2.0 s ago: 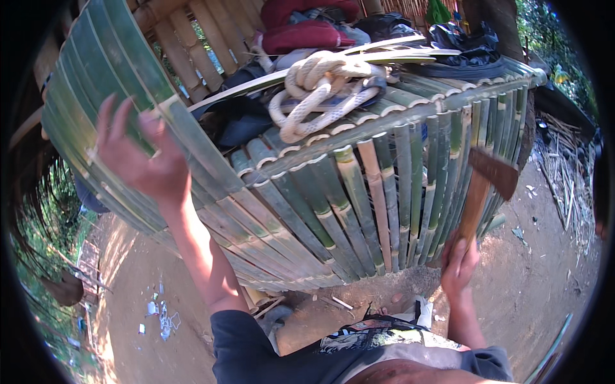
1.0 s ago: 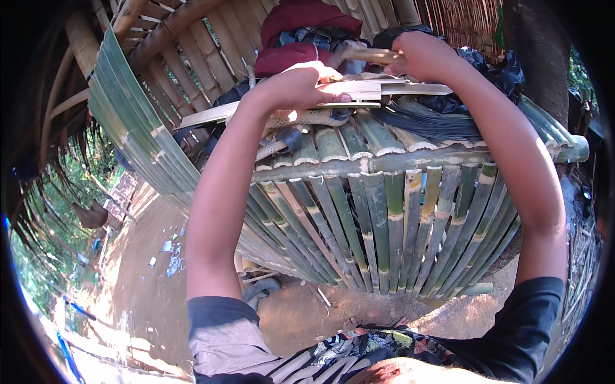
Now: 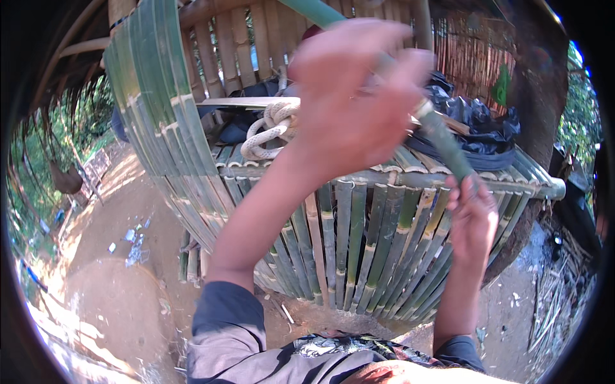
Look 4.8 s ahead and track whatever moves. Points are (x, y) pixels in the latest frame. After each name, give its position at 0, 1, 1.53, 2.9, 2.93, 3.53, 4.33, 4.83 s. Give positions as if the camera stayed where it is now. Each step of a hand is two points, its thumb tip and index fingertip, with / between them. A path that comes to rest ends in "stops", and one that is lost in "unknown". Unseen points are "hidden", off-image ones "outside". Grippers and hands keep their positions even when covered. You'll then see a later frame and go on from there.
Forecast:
green bamboo slat: (404, 86) (227, 95) (216, 83) (303, 90) stops
yellowish-green bamboo slat: hidden hidden hidden hidden hidden (311, 69) (313, 51) (298, 62)
left hand: (395, 78)/(404, 51) (203, 143)/(193, 135) (231, 176)/(223, 170) (276, 231)/(274, 225) (274, 231)/(272, 226) (275, 197)/(274, 192) (289, 27)/(294, 32) (254, 24)/(262, 18)
right hand: (467, 178)/(457, 166) (186, 62)/(192, 68) (184, 64)/(192, 71) (327, 106)/(324, 86) (333, 113)/(329, 94) (367, 92)/(361, 88) (337, 59)/(335, 58) (359, 79)/(358, 69)

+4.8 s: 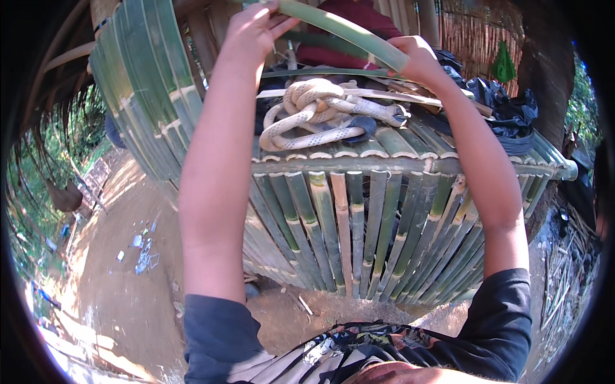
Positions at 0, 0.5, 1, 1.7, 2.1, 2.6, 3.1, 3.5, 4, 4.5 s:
yellowish-green bamboo slat: (322, 42) (314, 66) (302, 63) hidden hidden hidden hidden hidden hidden hidden
long green bamboo slat: (332, 26) (336, 55) (393, 16) (259, 58) (215, 72) (218, 90) (220, 79) (222, 71) (223, 58) (226, 58)
left hand: (273, 3)/outside (248, 24)/(253, 27) (267, 58)/(276, 59) (247, 148)/(248, 139) (248, 151)/(253, 144) (246, 174)/(234, 167) (256, 172)/(244, 164) (264, 174)/(250, 163) (287, 181)/(253, 169) (286, 182)/(251, 169)
right hand: (384, 61)/(382, 50) (402, 75)/(400, 75) (408, 17)/(404, 11) unknown

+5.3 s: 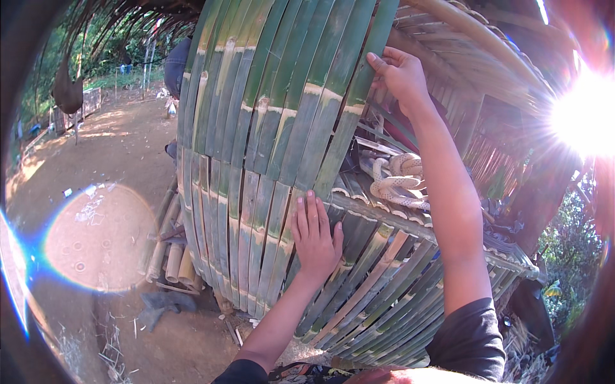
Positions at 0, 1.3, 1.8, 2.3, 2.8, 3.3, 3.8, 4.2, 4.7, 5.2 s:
long green bamboo slat: (365, 77) (361, 90) (363, 95) (347, 125) (338, 138) (328, 162) (325, 165) stops
left hand: (336, 225)/(317, 198) (337, 225)/(317, 198) (339, 225)/(317, 201) (330, 226)/(312, 201) (330, 134)/(328, 102) (375, 74)/(375, 50) (373, 77)/(375, 51) (374, 80)/(378, 50) (373, 80)/(375, 48) (376, 83)/(372, 47)
right hand: (368, 54)/(367, 54) (368, 52)/(365, 53) (372, 48)/(368, 50) (366, 48)/(364, 49) (362, 49)/(362, 50) (362, 46)/(366, 47) (361, 46)/(367, 43) (366, 49)/(363, 48) (366, 48)/(361, 52) (389, 189)/(392, 160)

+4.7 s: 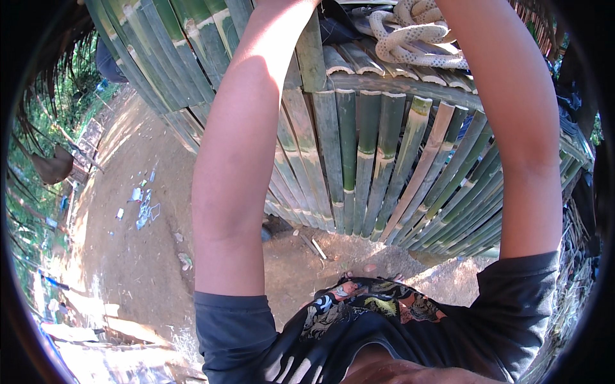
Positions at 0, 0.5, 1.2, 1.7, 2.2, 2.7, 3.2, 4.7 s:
long green bamboo slat: (311, 50) (312, 50) (309, 48) (316, 46) outside outside outside outside
knotted white rope: (411, 36) (411, 36) hidden hidden outside outside stops
right hand: outside (406, 50)/(392, 7) outside outside outside unknown

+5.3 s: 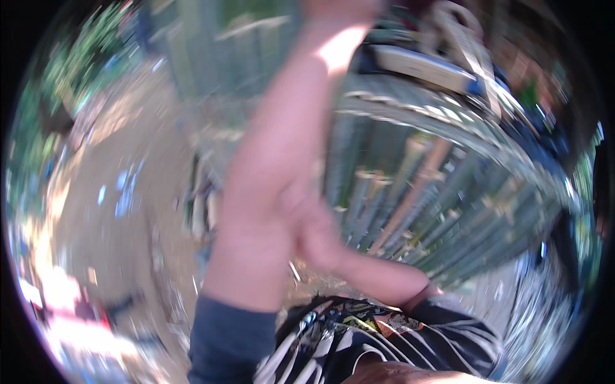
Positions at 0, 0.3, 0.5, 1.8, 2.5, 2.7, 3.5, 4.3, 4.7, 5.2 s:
hatchet with wooden handle: (530, 119) (530, 119) (530, 119) (530, 119) (530, 119) (530, 119) hidden (520, 114) (533, 107) (552, 133)
long green bamboo slat: outside (362, 3) outside (344, 35) (346, 20) (350, 4) outside outside outside outside
left hand: outside outside outside outside outside outside (477, 42)/(476, 25) outside outside outside
right hand: (290, 190)/(271, 184) (368, 242)/(359, 234) (528, 162)/(521, 158) (550, 146)/(545, 145) (546, 144)/(543, 139) (548, 132)/(546, 130) (537, 112)/(530, 107) (519, 121)/(522, 116) (548, 110)/(546, 121) (570, 144)/(564, 149)

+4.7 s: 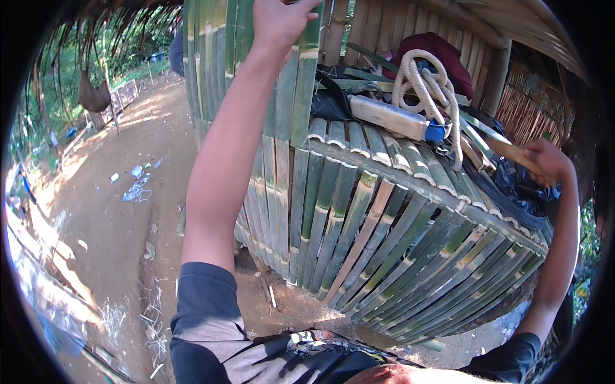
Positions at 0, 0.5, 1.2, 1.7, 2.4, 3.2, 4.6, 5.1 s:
hatchet with wooden handle: (509, 152) (533, 181) (543, 176) (541, 146) (387, 61) (394, 70) (382, 66) (383, 61)
long green bamboo slat: (307, 53) (311, 41) (311, 41) (311, 41) (311, 43) (326, 49) (326, 45) (324, 44)
right hand: (528, 154)/(527, 165) (553, 187)/(546, 193) (532, 185)/(535, 185) (522, 162)/(520, 165) (315, 91)/(347, 87) (324, 84)/(354, 81) (320, 88)/(356, 79) (320, 87)/(356, 73)

